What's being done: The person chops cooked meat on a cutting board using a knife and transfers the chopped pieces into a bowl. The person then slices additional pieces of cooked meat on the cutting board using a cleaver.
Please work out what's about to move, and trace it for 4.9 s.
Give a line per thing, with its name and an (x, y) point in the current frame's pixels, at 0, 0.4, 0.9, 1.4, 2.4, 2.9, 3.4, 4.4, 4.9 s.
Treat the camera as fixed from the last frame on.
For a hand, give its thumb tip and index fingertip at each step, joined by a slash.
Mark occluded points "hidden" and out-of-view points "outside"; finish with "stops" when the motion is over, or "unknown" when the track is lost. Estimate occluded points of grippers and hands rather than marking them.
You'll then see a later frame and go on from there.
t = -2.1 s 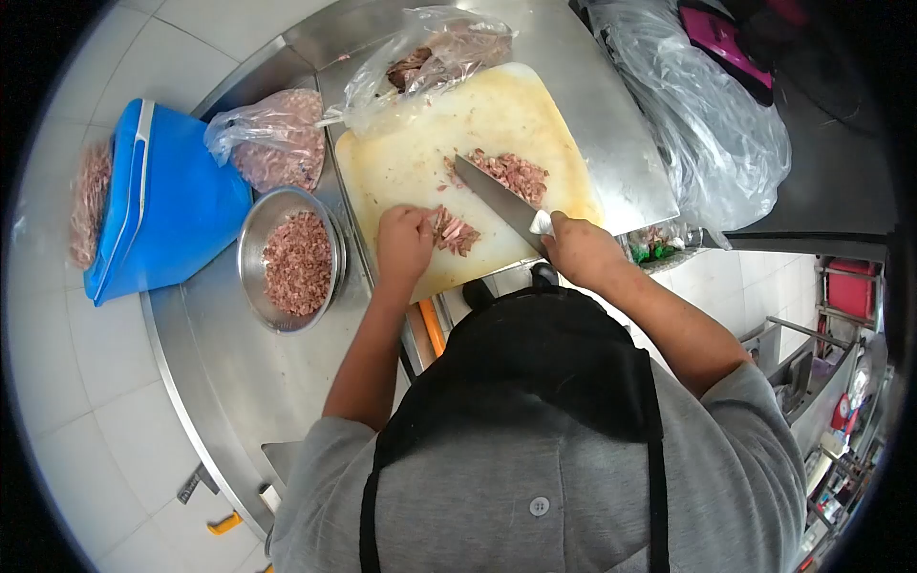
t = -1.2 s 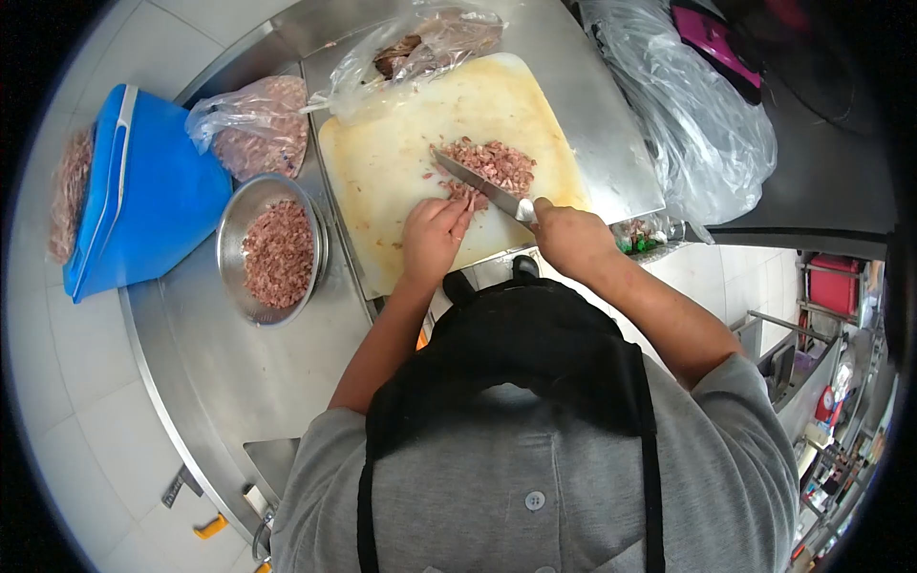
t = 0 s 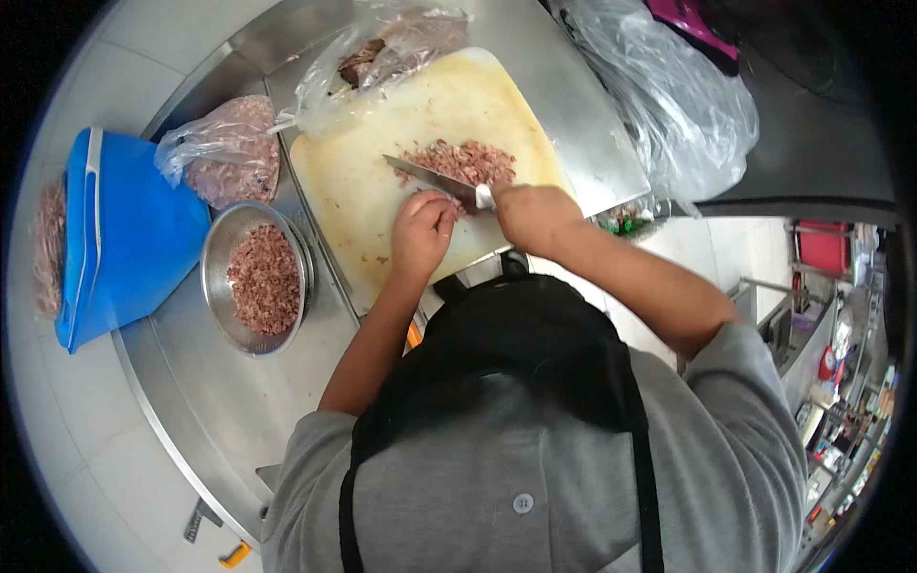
large kitchen knife: (456, 188) (461, 195) (469, 202) (482, 223) (456, 217) (474, 234) (480, 239) (464, 241) (464, 251)
left hand: (454, 215)/(449, 209) (446, 214)/(443, 208) (447, 218)/(445, 212) (436, 224)/(435, 219) (437, 231)/(436, 227) (430, 241)/(430, 234) (434, 240)/(433, 237) (434, 243)/(433, 241) (424, 272)/(416, 269)
right hand: (509, 211)/(509, 202) (515, 217)/(512, 207) (534, 224)/(529, 215) (546, 249)/(540, 236) (508, 240)/(512, 229) (539, 255)/(531, 245) (546, 258)/(541, 248) (516, 260)/(520, 249) (526, 264)/(519, 256)

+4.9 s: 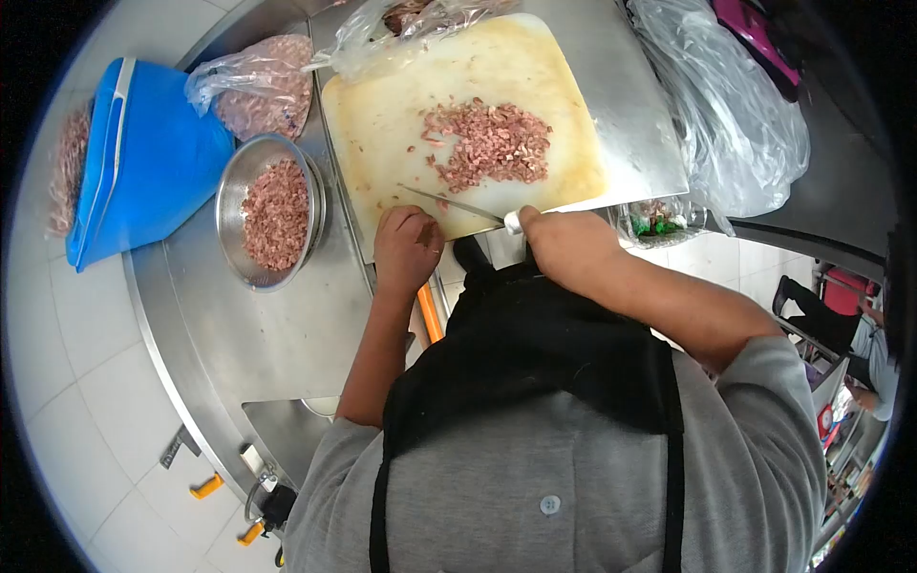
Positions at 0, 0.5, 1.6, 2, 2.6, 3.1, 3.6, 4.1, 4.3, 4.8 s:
large kitchen knife: (480, 212) (537, 188) (472, 189) (340, 228) (556, 138) (441, 181) (294, 212) (542, 109) (545, 107) (546, 101)
pile of chopped meat: (490, 142) (500, 130) (420, 133) (438, 123) (482, 117) (413, 162) (271, 214) stops
long piece of cooked meat: (427, 11) (427, 11) (427, 11) (427, 11) (427, 11) (427, 11) (427, 11) (427, 11) (427, 11) outside
left hand: (437, 229)/(430, 223) (422, 208)/(378, 180) (420, 126)/(376, 108) (231, 204)/(212, 206) (447, 111)/(407, 90) (425, 147)/(404, 135) (217, 195)/(210, 194) (373, 188)/(374, 176) (373, 142)/(375, 125) (425, 34)/(421, 24)
right hand: (543, 237)/(538, 228) (579, 219)/(584, 206) (483, 211)/(492, 198) (385, 237)/(396, 217) (569, 166)/(575, 178) (452, 205)/(458, 207) (343, 224)/(346, 206) (559, 135)/(566, 143) stops

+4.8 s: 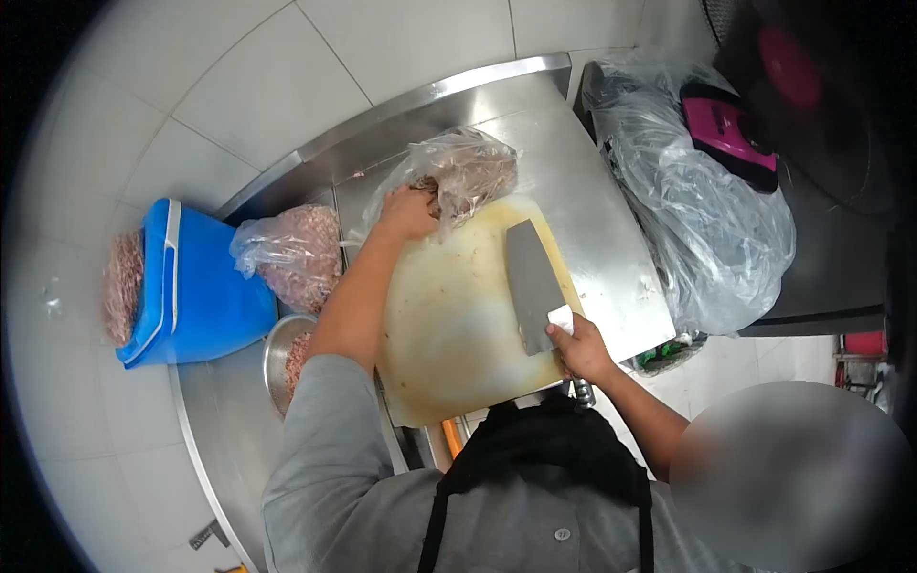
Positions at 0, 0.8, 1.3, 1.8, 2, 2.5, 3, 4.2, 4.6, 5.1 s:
large kitchen knife: (536, 292) (535, 299) (535, 303) (541, 304) (545, 297) (494, 332) (472, 313) (725, 379) (634, 338) (542, 367)
long piece of cooked meat: (447, 186) (431, 318) (460, 336) (448, 338) (444, 343) (446, 355) (443, 357) (451, 359) (425, 348) (445, 361)
left hand: (433, 224)/(429, 210) (463, 362)/(448, 368) (438, 317)/(470, 290) (444, 345)/(442, 321) (446, 341)/(437, 324) (455, 341)/(444, 333) (449, 348)/(440, 335) (594, 350)/(614, 328) (399, 359)/(388, 337) (438, 383)/(422, 368)
right hand: (550, 328)/(553, 331) (549, 330)/(553, 334) (548, 330)/(553, 335) (553, 329)/(555, 332) (565, 333)/(571, 326) (543, 366)/(544, 355) (519, 333)/(520, 327) (720, 408)/(717, 410) (658, 373)/(661, 362) (598, 399)/(601, 381)

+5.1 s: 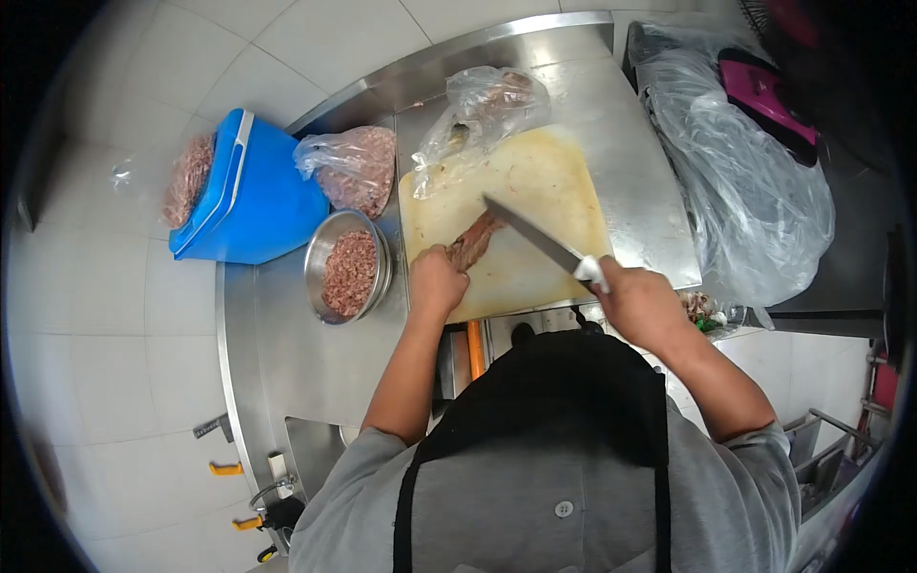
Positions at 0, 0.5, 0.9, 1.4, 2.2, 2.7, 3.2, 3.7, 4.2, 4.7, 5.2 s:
large kitchen knife: (549, 248) (490, 243) (592, 221) (637, 251) (757, 278) (721, 263) (666, 244) (648, 246) (612, 231) (598, 241) (600, 237)
long piece of cooked meat: (467, 248) (466, 241) (462, 251) (508, 269) (508, 269) (509, 260) (453, 239) (491, 237) (461, 239) (460, 254) (469, 216)
left hand: (458, 273)/(447, 258) (460, 256)/(454, 250) (459, 253)/(449, 245) (478, 226)/(484, 212) (679, 292)/(688, 265) (490, 307)/(481, 262) (430, 283)/(467, 244) (485, 244)/(482, 248) (452, 238)/(454, 232) (461, 257)/(481, 243) (457, 200)/(455, 191)
right hand: (602, 291)/(606, 274) (549, 278)/(543, 266) (626, 265)/(636, 260) (652, 291)/(663, 290) (755, 315)/(753, 316) (727, 307)/(727, 304) (684, 288)/(685, 284) (665, 290)/(670, 286) (635, 269)/(650, 273) (621, 277)/(636, 279) (624, 277)/(639, 278)

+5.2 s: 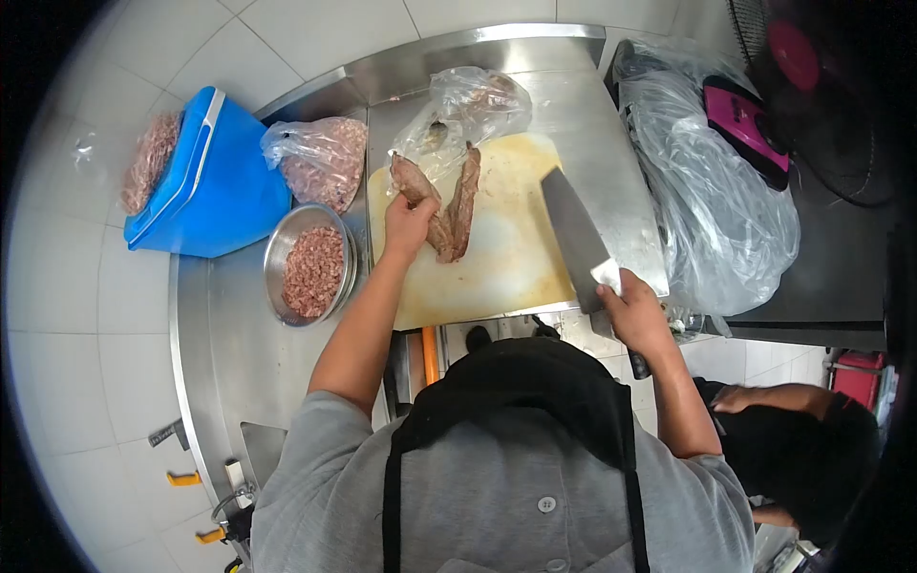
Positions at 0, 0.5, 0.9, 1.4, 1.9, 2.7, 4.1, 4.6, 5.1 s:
large kitchen knife: (580, 246) (487, 267) (465, 260) (460, 255) (562, 244) (508, 220) (509, 255) (495, 256) (472, 253)
long piece of cooked meat: (444, 218) (437, 232) (431, 240) (454, 204) (476, 195) (503, 215) (484, 251) (473, 248) (478, 232)
left hand: (434, 201)/(432, 191) (427, 217)/(420, 208) (424, 232)/(415, 224) (419, 228)/(412, 215) (489, 230)/(461, 207) (494, 247)/(487, 227) (476, 268)/(475, 259) (466, 268)/(466, 262) (464, 265)/(461, 259)
right hand: (603, 286)/(616, 288) (520, 297)/(535, 294) (496, 290)/(504, 284) (483, 281)/(498, 276) (582, 281)/(596, 280) (547, 247)/(550, 245) (531, 275)/(537, 283) (516, 276)/(525, 280) (500, 285)/(509, 281)

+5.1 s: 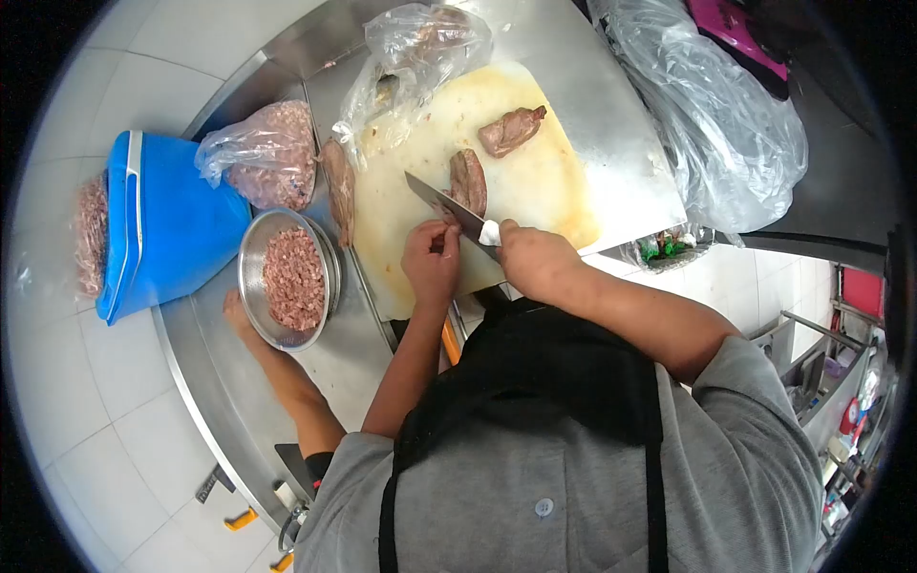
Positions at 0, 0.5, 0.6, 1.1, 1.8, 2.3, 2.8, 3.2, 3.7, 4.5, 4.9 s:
large kitchen knife: (464, 219) (548, 190) (557, 197) (568, 225) (537, 225) (537, 252) (540, 234) (558, 246) (554, 232) (515, 222) (513, 234)
long piece of cooked meat: (464, 191) (467, 193) (467, 193) (499, 208) (495, 210) (494, 208) (496, 213) (495, 214) (495, 214) (487, 224) (482, 222)
left hand: (457, 233)/(452, 227) (462, 223)/(447, 203) (446, 238)/(431, 216) (489, 224)/(481, 202) (478, 224)/(477, 216) (485, 219)/(476, 218) (494, 241)/(482, 226) (492, 240)/(488, 229) (484, 239)/(485, 233) (487, 237)/(487, 231) (481, 237)/(480, 231)
right hand: (506, 251)/(514, 242) (582, 219)/(597, 223) (592, 226)/(606, 231) (603, 245)/(619, 253) (564, 245)/(568, 247) (564, 265)/(574, 271) (571, 259)/(585, 255) (592, 267)/(606, 272) (588, 258)/(605, 256) (547, 245)/(562, 248) (543, 256)/(559, 246)

